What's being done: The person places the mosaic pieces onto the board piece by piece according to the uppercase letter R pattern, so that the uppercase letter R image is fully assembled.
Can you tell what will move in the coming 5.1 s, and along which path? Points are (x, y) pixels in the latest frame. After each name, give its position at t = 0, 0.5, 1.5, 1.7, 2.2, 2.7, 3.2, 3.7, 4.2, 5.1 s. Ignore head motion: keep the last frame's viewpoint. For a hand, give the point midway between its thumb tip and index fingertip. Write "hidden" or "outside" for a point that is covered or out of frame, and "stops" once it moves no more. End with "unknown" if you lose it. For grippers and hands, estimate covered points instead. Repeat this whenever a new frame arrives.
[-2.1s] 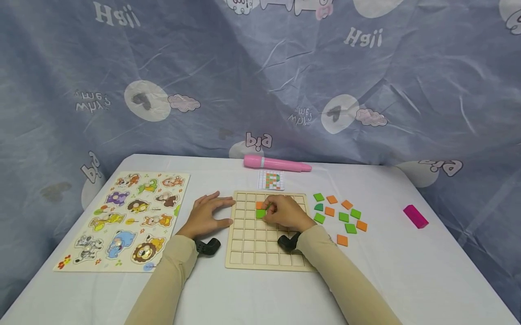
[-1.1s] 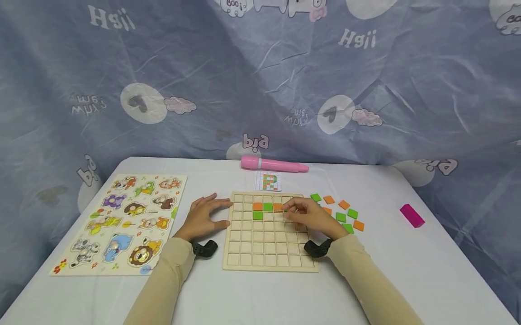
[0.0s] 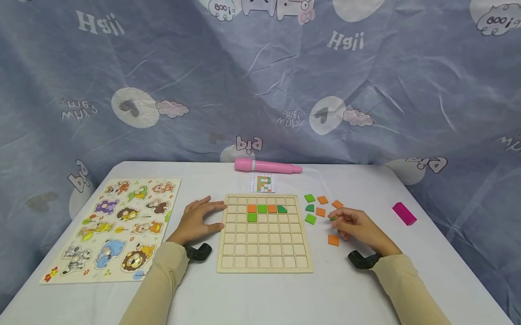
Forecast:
orange square tile: (333, 240) (333, 240) (333, 241) (333, 240) (332, 236) (318, 231) (297, 225) (275, 220) (260, 223) (252, 226)
right hand: (337, 222) (344, 238) (343, 243) (343, 243) (341, 238) (328, 234) (306, 227) (283, 222) (267, 224) (261, 228)

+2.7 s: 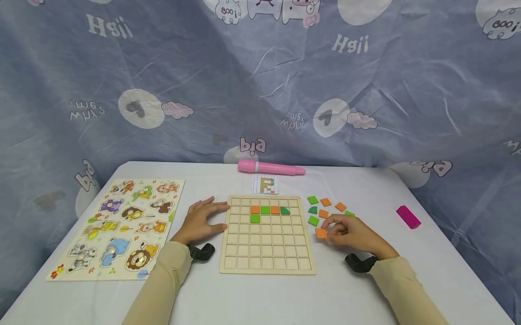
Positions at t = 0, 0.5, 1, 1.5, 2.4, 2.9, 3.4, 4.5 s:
orange square tile: (321, 233) (300, 226) (278, 221) (263, 224) (255, 227) stops
right hand: (331, 236) (309, 229) (286, 224) (271, 226) (264, 229) (271, 224) (303, 216) (324, 221)

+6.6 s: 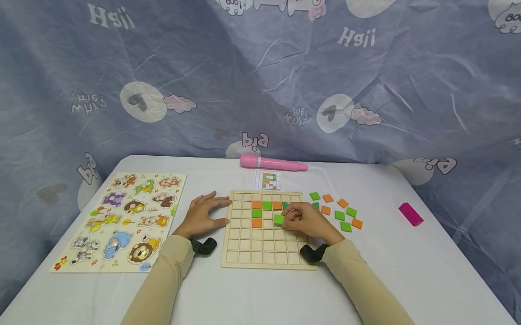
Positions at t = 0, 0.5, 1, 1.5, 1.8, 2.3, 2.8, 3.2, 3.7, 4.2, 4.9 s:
light green square tile: (278, 219) (269, 223) stops
right hand: (289, 221) (280, 224) (278, 225) (279, 225) (290, 223) (326, 217) (360, 214) (370, 215) (370, 225) (368, 228) (362, 221)

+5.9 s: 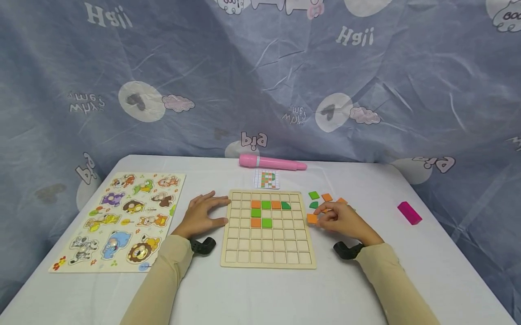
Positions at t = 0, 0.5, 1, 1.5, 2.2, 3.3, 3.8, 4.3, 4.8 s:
orange square tile: (313, 218) (296, 218) (283, 220) (278, 222) stops
right hand: (323, 221) (305, 221) (292, 222) (289, 223) (288, 224) (323, 201) (323, 205) (324, 207) (323, 199)

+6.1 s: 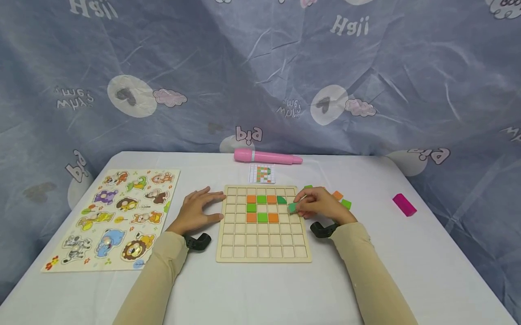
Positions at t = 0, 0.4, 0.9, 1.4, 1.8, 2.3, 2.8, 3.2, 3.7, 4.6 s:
dark green quarter-circle tile: (292, 208) (285, 217) stops
light green square tile: (341, 219) (341, 219) (341, 219) (341, 219) (341, 219) (341, 219) (341, 219) (340, 219) (339, 218) (299, 210)
right hand: (302, 207) (294, 215) (291, 216) (291, 216) (301, 210) (343, 210) (355, 217) (351, 220) (350, 219) (310, 211)

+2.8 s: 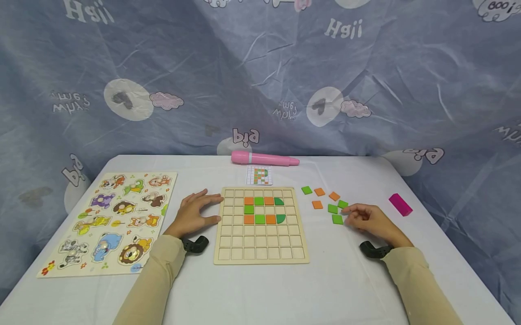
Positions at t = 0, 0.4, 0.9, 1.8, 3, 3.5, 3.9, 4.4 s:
light green square tile: (337, 219) (337, 219) (336, 218) (296, 211) (281, 208) stops
right hand: (352, 217) (348, 220) (347, 219) (307, 212) (290, 209) (289, 209) (289, 210) (308, 202)

